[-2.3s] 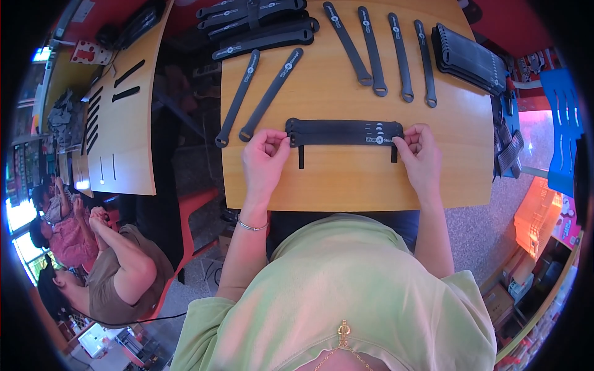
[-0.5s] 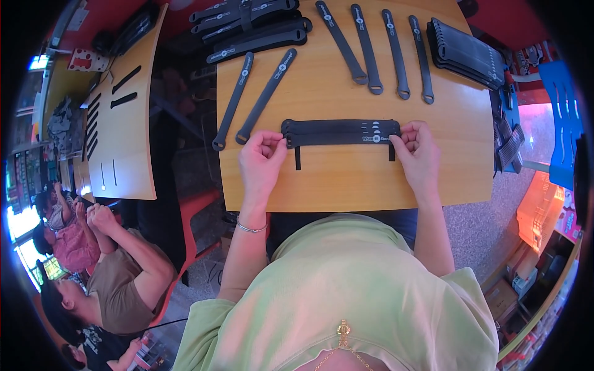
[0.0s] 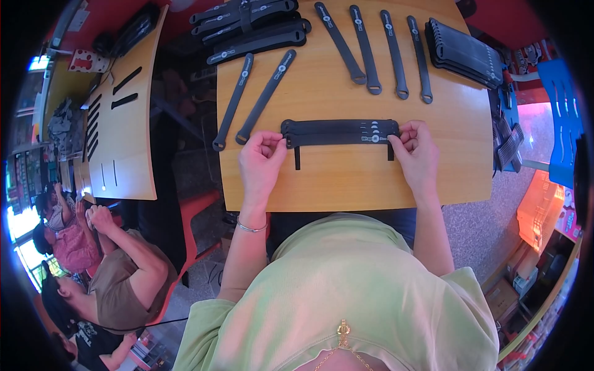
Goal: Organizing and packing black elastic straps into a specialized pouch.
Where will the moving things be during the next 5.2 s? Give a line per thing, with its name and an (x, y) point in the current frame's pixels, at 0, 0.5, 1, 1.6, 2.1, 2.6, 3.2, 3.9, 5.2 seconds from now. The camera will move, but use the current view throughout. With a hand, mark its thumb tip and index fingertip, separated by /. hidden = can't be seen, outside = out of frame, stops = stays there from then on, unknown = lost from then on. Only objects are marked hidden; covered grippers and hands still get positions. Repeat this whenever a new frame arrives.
black strap with white logo: (233, 101) (233, 101) (233, 101) (233, 101) (233, 101) (233, 101) (233, 101) (235, 108) (344, 152)
right hand: (394, 136)/(405, 127) (397, 134)/(407, 125) (414, 126)/(409, 128) (433, 118)/(432, 114) (412, 105)/(407, 97) (394, 113)/(391, 105) (372, 123)/(369, 114) (256, 69)/(248, 68) (407, 148)/(409, 140)

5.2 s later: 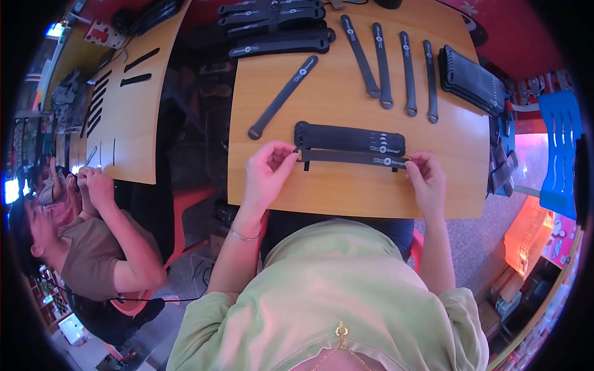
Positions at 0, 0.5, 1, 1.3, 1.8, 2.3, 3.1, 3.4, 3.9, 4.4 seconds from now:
right hand: (410, 162)/(412, 154) (409, 157)/(418, 145) (408, 155)/(417, 145) (407, 155)/(416, 145) (404, 154)/(416, 145) stops

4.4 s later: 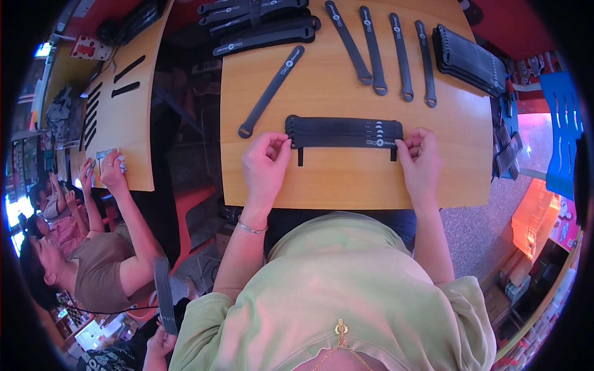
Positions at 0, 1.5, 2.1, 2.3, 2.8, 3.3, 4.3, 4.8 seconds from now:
black strap with white logo: (271, 91) (290, 95) (366, 162) (361, 170) (348, 156) (346, 148) stops
left hand: (289, 140)/(286, 137) (264, 115)/(256, 112) (324, 173)/(325, 165) (314, 179)/(318, 171) (298, 156)/(302, 146) (291, 148)/(292, 139) stops
right hand: (402, 140)/(414, 132) (413, 141)/(423, 126) (415, 158)/(419, 151) (408, 167)/(411, 158) (407, 157)/(402, 147) (408, 149)/(406, 142) (404, 147)/(409, 141) (403, 145)/(409, 141)

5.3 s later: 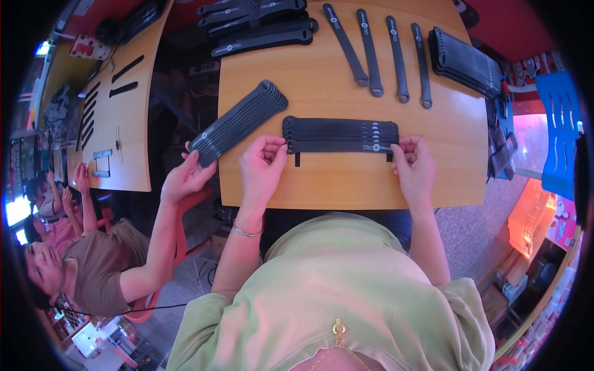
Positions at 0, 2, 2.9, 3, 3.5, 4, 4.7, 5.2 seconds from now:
bundle of overlapping black straps: (238, 123) (238, 123) (260, 104) (258, 104) (311, 147) (524, 145) (512, 132) (505, 135)
right hand: (397, 145)/(404, 140) (396, 145)/(404, 139) (406, 142)/(413, 133) (405, 143)/(412, 134) (380, 177)/(409, 120) (533, 179)/(526, 175) (525, 155)/(526, 152) (394, 149)/(399, 146)

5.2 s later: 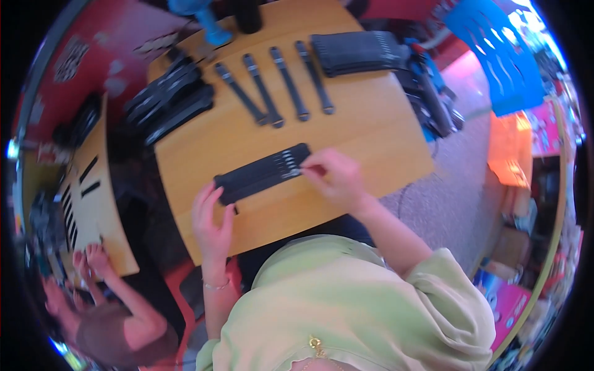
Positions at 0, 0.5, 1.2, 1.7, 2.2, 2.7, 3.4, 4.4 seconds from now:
left hand: (233, 204)/(224, 188) (224, 200)/(216, 188) (213, 199)/(212, 194) (215, 198)/(216, 196) (215, 199)/(216, 197) (220, 199)/(218, 196) (216, 198)/(216, 196) (215, 197)/(216, 195)
right hand: (310, 167)/(313, 163) (315, 159)/(316, 157) (312, 158)/(314, 158) (311, 160)/(314, 159) (313, 159)/(313, 154) (319, 157)/(318, 150) (316, 156)/(318, 149) (314, 155)/(315, 150)

